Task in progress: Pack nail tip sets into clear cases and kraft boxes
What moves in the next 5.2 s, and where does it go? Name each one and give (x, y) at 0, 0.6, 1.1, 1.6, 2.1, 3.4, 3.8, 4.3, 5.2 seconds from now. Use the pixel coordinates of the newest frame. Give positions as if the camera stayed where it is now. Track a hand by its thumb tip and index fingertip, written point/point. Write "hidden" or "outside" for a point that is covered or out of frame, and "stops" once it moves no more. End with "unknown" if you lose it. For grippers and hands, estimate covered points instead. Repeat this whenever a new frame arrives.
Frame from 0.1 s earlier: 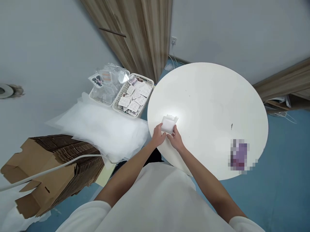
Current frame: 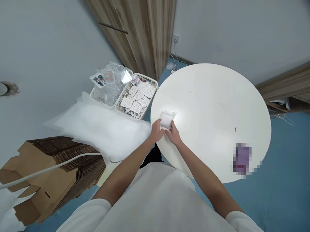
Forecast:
white foam-wrapped nail case: (166, 120) (161, 109) stops
kraft cardboard mailer box: (41, 182) (41, 182) (41, 182) (41, 182) (41, 182) (27, 190) outside outside outside
left hand: (163, 130)/(162, 119) (157, 120)/(155, 108) (159, 130)/(157, 119) (156, 155)/(155, 146) (117, 171)/(114, 163) (44, 206)/(55, 192) (15, 219)/(35, 205) outside/(7, 222) outside
right hand: (165, 128)/(171, 117) (160, 121)/(168, 108) (167, 134)/(172, 123) (173, 153)/(170, 148) (135, 165)/(133, 160) (42, 176)/(51, 174) (15, 209)/(6, 187) outside (29, 191)/(30, 189)

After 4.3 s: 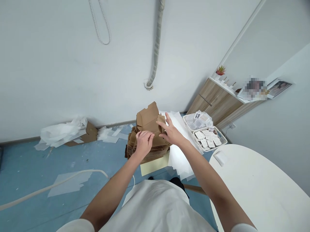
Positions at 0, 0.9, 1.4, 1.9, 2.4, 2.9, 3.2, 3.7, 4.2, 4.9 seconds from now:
kraft cardboard mailer box: (151, 124) (163, 123) (174, 140) (238, 177) (266, 231) (258, 225) (256, 228) (256, 227) (249, 223) (254, 226)
left hand: (153, 136)/(155, 138) (146, 138)/(138, 130) (166, 133)/(165, 132) (227, 165)/(223, 161) (264, 214)/(260, 208) (243, 204)/(244, 197) (236, 204)/(238, 201) (240, 229)/(249, 224) (236, 224)/(238, 230) (236, 229)/(256, 220)
right hand: (160, 135)/(159, 123) (182, 135)/(180, 135) (191, 160)/(189, 154) (270, 218)/(276, 210) outside outside outside outside outside outside

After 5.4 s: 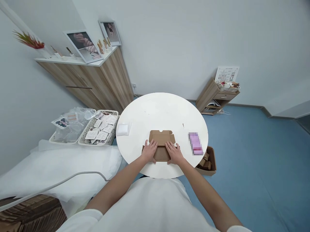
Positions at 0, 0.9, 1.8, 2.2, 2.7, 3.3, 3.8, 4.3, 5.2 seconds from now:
kraft cardboard mailer box: (162, 146) (158, 146) (155, 148) (155, 148) (152, 151) (155, 150) (153, 150) (160, 149) (166, 140)
left hand: (156, 164)/(159, 144) (145, 157)/(147, 153) (144, 155)/(144, 155) (144, 156)/(144, 155) (146, 171)/(146, 148) (146, 170)/(147, 147) (146, 170)/(147, 148) (153, 168)/(152, 146) (157, 153)/(156, 147)

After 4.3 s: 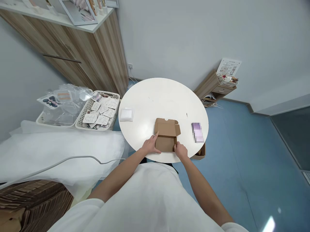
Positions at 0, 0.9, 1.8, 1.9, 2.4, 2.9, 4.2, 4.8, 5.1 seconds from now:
white foam-wrapped nail case: (126, 115) (126, 115) (126, 115) (126, 115) (126, 115) (127, 114) (174, 127) (173, 134) (172, 134)
kraft cardboard mailer box: (166, 136) (171, 128) stops
left hand: (161, 154)/(158, 133) (163, 140)/(161, 134) (162, 142)/(158, 137) (160, 144)/(157, 139) (130, 132)/(127, 128) (123, 117)/(121, 113) (168, 128)/(168, 124) (169, 140)/(168, 133) (169, 141)/(170, 135)
right hand: (176, 145)/(176, 147) (179, 137)/(180, 139) (178, 144)/(181, 136) (179, 143)/(182, 135) (156, 134)/(156, 129) (132, 115)/(137, 113) (178, 129)/(178, 124) (176, 138)/(175, 134) (176, 140)/(172, 137)

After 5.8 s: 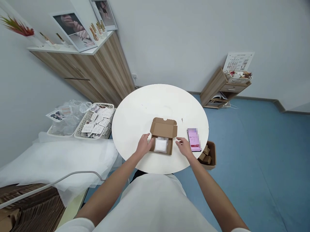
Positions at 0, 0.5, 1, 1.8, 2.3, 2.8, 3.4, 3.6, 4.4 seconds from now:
kraft cardboard mailer box: (162, 137) (162, 136) (160, 139) (161, 146) (160, 146) (156, 148) (152, 148) (153, 146) (151, 146)
left hand: (153, 139)/(151, 134) (150, 124)/(154, 128) (145, 132)/(151, 129) (150, 145)/(148, 140) (150, 149)/(148, 142) (144, 160)/(147, 149) (139, 150)/(141, 151) (141, 146)/(141, 147) (139, 145)/(143, 139)
right hand: (176, 142)/(176, 138) (173, 127)/(171, 127) (176, 140)/(171, 131) (177, 149)/(175, 144) (171, 152)/(174, 145) (164, 161)/(166, 150) (163, 151)/(164, 146) (164, 145)/(162, 145) (162, 146)/(163, 141)

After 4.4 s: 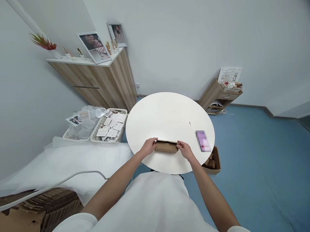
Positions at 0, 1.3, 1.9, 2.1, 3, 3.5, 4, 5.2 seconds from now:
kraft cardboard mailer box: (166, 146) (168, 146) (168, 149) (167, 150) (203, 165) (209, 161) (209, 161) hidden
left hand: (156, 145)/(159, 140) (157, 150)/(158, 145) (159, 154)/(157, 149) (159, 153)/(158, 148) unknown
right hand: (178, 145)/(177, 141) (176, 155)/(177, 148) (176, 155)/(177, 150) (175, 154)/(176, 149) (240, 171)/(243, 168) (241, 174)/(245, 171) (217, 158)/(213, 153) (129, 157)/(127, 155)

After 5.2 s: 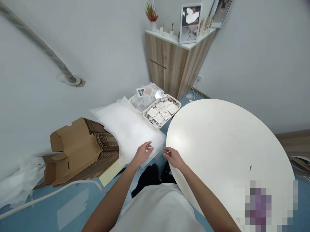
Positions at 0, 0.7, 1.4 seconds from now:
left hand: (153, 149)/(152, 144) (154, 122)/(156, 117) (154, 121)/(157, 121)
right hand: (165, 156)/(163, 151) (158, 126)/(158, 123) (160, 125)/(159, 123)

